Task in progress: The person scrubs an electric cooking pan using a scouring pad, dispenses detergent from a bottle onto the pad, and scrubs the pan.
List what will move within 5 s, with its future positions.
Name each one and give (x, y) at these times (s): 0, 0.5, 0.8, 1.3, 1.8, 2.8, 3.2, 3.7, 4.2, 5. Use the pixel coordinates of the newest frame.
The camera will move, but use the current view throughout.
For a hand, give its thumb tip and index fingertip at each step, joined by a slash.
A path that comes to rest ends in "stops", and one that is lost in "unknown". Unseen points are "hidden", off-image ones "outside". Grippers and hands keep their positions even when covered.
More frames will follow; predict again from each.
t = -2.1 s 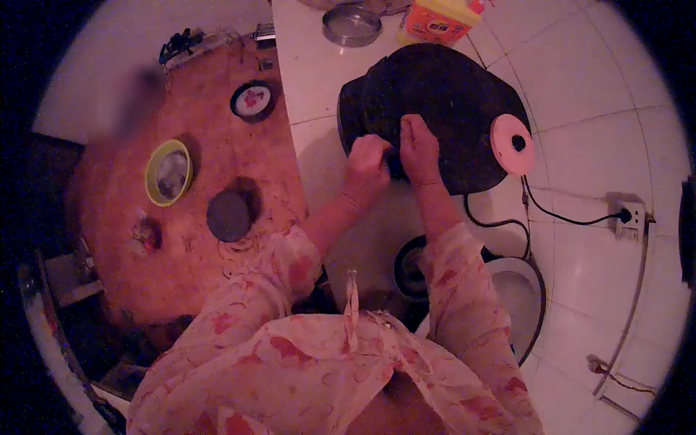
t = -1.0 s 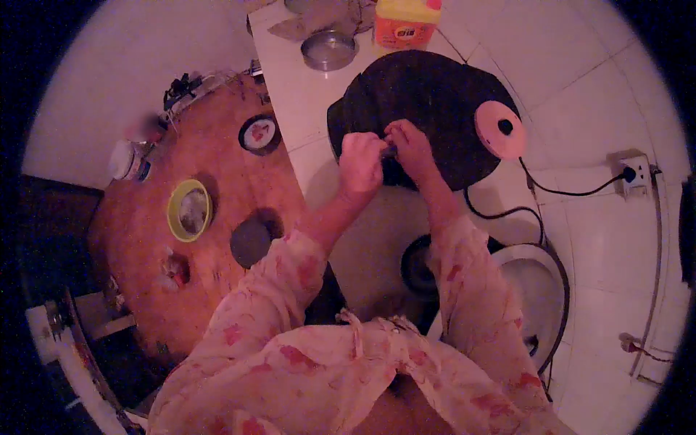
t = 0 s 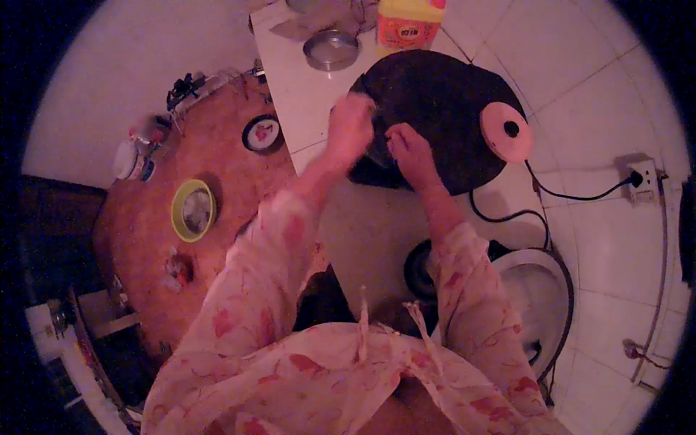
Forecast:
dark steel wool scouring pad: (375, 112) (367, 80) (379, 122) (361, 72) (367, 85) (378, 134) (369, 64) (373, 115) (375, 118) (374, 129)
left hand: (367, 113)/(369, 105) (361, 84)/(359, 79) (367, 125)/(373, 113) (356, 74)/(354, 69) (363, 86)/(363, 78) (374, 138)/(370, 131) (367, 66)/(361, 65) (364, 107)/(359, 91) (366, 111)/(365, 97) (360, 124)/(366, 108)

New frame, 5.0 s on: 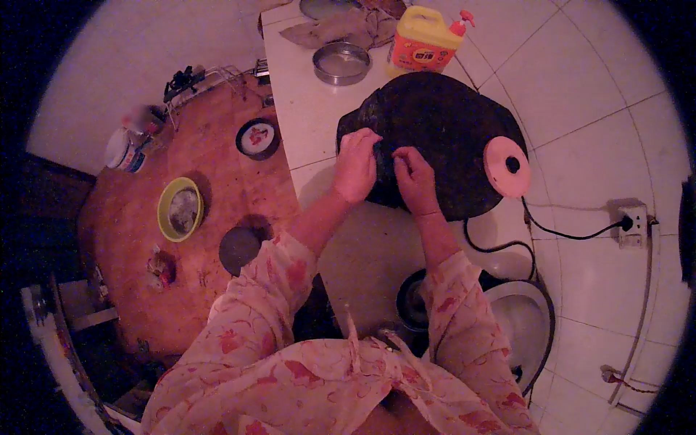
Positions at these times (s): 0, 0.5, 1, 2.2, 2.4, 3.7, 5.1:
dark steel wool scouring pad: (382, 159) (382, 168) (382, 176) (379, 207) (386, 217) (386, 144) (390, 158)
left hand: (368, 152)/(376, 137) (367, 163)/(376, 142) (366, 167)/(377, 145) (361, 188)/(370, 177) (373, 199)/(380, 186) (386, 142)/(375, 128) (388, 140)/(379, 141)
right hand: (398, 160)/(397, 154) (397, 160)/(397, 154) (398, 158)/(398, 153) (394, 187)/(398, 176) (376, 220)/(385, 196) (395, 168)/(396, 159) (381, 177)/(393, 172)

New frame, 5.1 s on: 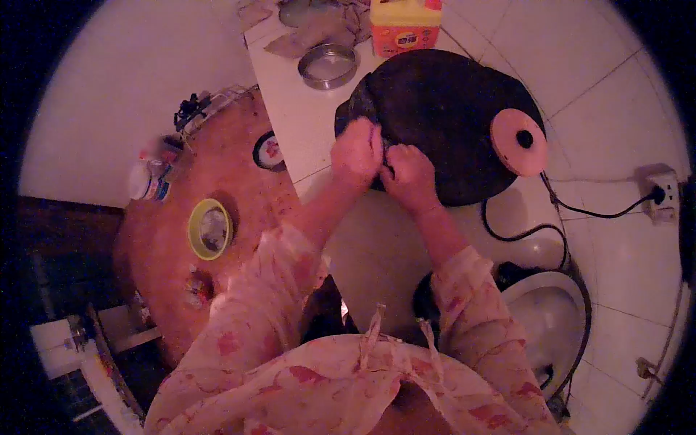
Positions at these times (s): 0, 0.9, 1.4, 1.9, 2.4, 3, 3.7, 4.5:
dark steel wool scouring pad: (384, 146) (379, 93) (373, 99) (372, 144) (366, 105) (374, 143) (378, 72) (364, 116)
left hand: (377, 127)/(369, 130) (371, 73)/(363, 77) (365, 78)/(357, 83) (366, 123)/(359, 128) (361, 89)/(356, 93) (367, 125)/(358, 131) (369, 55)/(362, 61) (358, 92)/(352, 97)
right hand: (379, 167)/(390, 161) (381, 162)/(393, 157) (375, 161)/(387, 154) (374, 160)/(387, 152) (376, 152)/(388, 147) (374, 154)/(386, 146) (374, 152)/(386, 146) (379, 155)/(389, 149)

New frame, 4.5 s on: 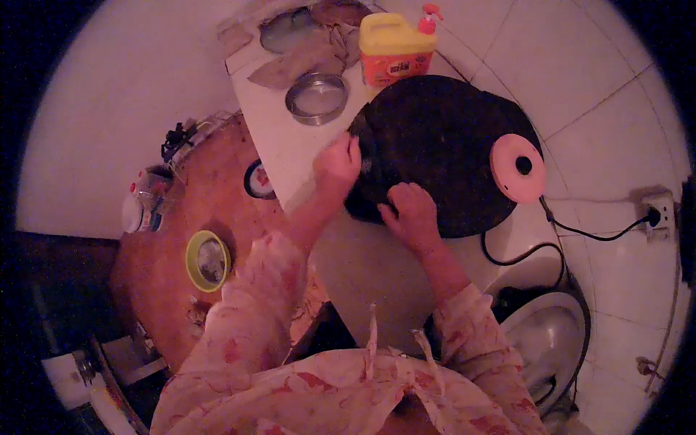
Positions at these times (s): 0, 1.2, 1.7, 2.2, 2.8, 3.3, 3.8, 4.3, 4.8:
dark steel wool scouring pad: (365, 165) (367, 136) (372, 158) (377, 186) (374, 177) (382, 182) (388, 174) (369, 111) (368, 121)
left hand: (357, 140)/(351, 144) (356, 114)/(349, 117) (361, 134)/(354, 138) (368, 160)/(360, 162) (362, 152)/(353, 155) (373, 164)/(364, 168) (380, 155)/(370, 160) (358, 98)/(347, 104) (354, 104)/(349, 108)

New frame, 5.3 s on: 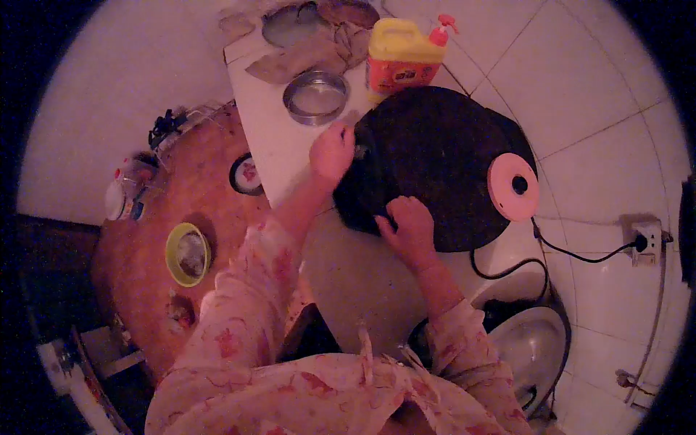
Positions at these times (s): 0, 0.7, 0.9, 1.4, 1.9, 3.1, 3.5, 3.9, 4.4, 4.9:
dark steel wool scouring pad: (360, 151) (363, 147) (370, 125) (379, 123) (368, 157) (360, 189) (355, 144) (364, 204) (386, 218) (396, 201)
left hand: (350, 129)/(344, 130) (354, 124)/(347, 126) (362, 106)/(356, 106) (371, 106)/(364, 106) (361, 134)/(350, 137) (346, 173)/(343, 179) (343, 129)/(338, 136) (349, 174)/(345, 184) (379, 197)/(371, 201) (391, 186)/(380, 186)
right hand: (379, 220)/(392, 213) (383, 231)/(394, 226) (382, 223)/(393, 217) (380, 228)/(391, 223) (379, 232)/(392, 227) (380, 226)/(392, 223) (379, 228)/(391, 221) (381, 223)/(390, 218) (386, 224)/(395, 212) (394, 223)/(398, 211)

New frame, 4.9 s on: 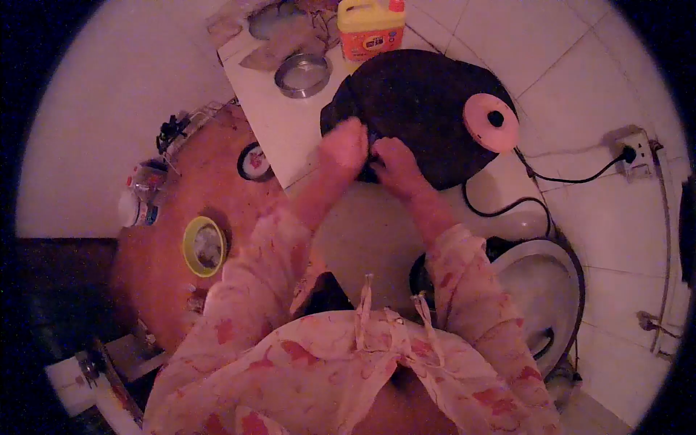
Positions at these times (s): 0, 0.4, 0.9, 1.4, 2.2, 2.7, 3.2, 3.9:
dark steel wool scouring pad: (371, 142) (353, 113) (365, 113) (369, 133) (376, 135) (366, 101) (360, 102) (367, 97)
left hand: (363, 129)/(354, 131) (343, 94)/(336, 99) (361, 92)/(352, 96) (359, 111)/(349, 115) (371, 116)/(361, 120) (359, 87)/(352, 90) (356, 80)/(348, 83) (355, 89)/(352, 90)

